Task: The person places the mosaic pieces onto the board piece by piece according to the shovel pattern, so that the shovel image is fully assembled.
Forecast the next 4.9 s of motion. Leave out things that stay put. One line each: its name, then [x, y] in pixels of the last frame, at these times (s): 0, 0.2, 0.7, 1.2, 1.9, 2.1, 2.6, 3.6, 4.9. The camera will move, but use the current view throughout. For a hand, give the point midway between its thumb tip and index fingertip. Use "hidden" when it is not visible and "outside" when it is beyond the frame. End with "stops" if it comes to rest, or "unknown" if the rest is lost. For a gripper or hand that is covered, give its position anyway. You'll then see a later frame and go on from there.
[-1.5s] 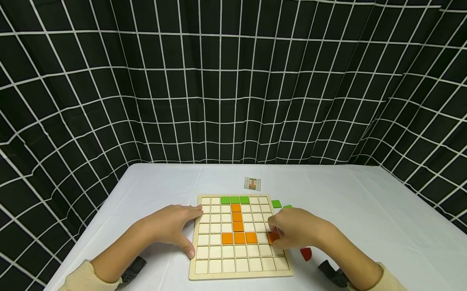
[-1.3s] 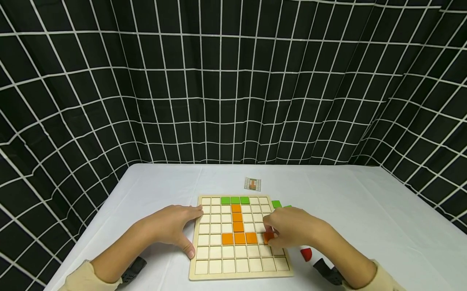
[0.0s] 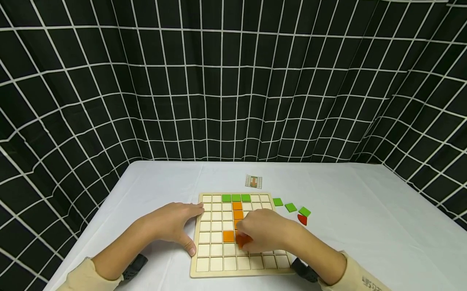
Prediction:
orange square tile: [243, 239] [242, 242] [241, 248] stops
green square tile: [278, 202] [278, 202] [278, 202] [278, 202] [278, 202] [278, 202] [278, 202] [283, 210] [274, 220]
right hand: [251, 244] [250, 247] [248, 251] [250, 251] [258, 250] [265, 247] [284, 211] [288, 215] [282, 222]

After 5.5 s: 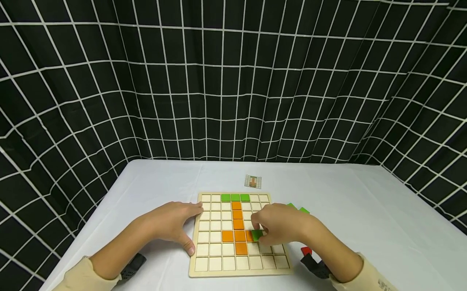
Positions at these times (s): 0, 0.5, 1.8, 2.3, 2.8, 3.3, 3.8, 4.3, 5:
green square tile: [257, 235] [239, 246] [227, 249] stops
green square tile: [291, 206] [291, 206] [291, 206] [291, 206] [291, 206] [293, 209] [292, 213] [289, 218] [289, 219]
right hand: [266, 237] [250, 248] [232, 254] [241, 260] [267, 241] [299, 216] [299, 218] [299, 223] [299, 222]

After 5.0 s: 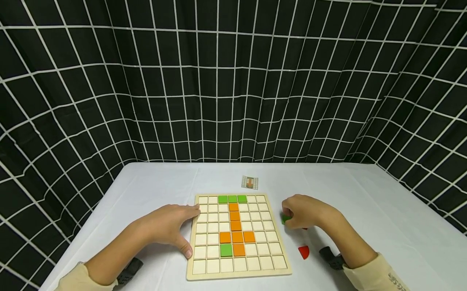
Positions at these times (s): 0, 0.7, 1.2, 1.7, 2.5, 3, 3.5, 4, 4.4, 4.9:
green square tile: [286, 218] [280, 222] [268, 233] [256, 247] [251, 248] [249, 251] [251, 248] stops
right hand: [296, 222] [288, 226] [277, 236] [266, 250] [258, 252] [259, 253] [280, 230] [302, 226] [313, 219] [316, 215]

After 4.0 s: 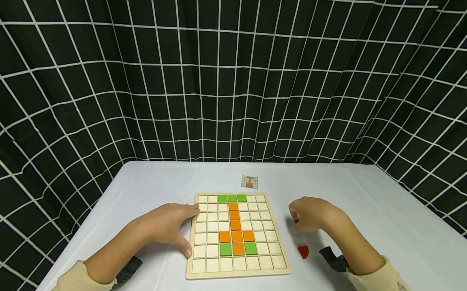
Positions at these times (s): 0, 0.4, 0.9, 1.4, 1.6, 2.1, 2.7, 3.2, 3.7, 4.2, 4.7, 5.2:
green square tile: [304, 215] [304, 215] [304, 215] [304, 214] [304, 214] [303, 214] [302, 213] [299, 212] [290, 217] [274, 228] [260, 245] [244, 265]
right hand: [301, 226] [313, 220] [316, 216] [314, 217] [313, 217] [313, 216] [313, 217] [310, 217] [299, 221] [282, 232] [271, 248] [259, 265]

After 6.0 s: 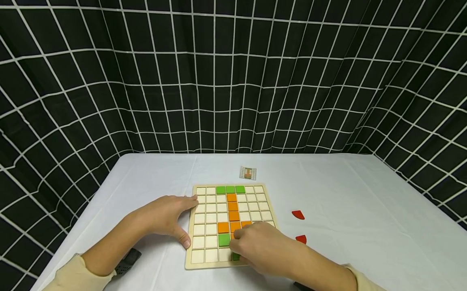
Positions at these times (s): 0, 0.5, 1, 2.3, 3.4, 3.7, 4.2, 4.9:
red quarter-circle tile: [298, 214] [298, 214] [298, 214] [291, 211] [271, 221] [267, 226] [259, 234] [239, 251]
right hand: [248, 258] [270, 240] [309, 213] [302, 213] [278, 224] [276, 227] [268, 237] [252, 252]

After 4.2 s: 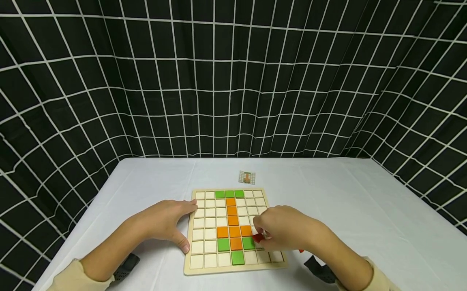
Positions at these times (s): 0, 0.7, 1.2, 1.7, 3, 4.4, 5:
red quarter-circle tile: [258, 238] [238, 254] [222, 260] stops
right hand: [267, 241] [251, 256] [235, 261] [235, 259] [233, 287] outside [307, 257]

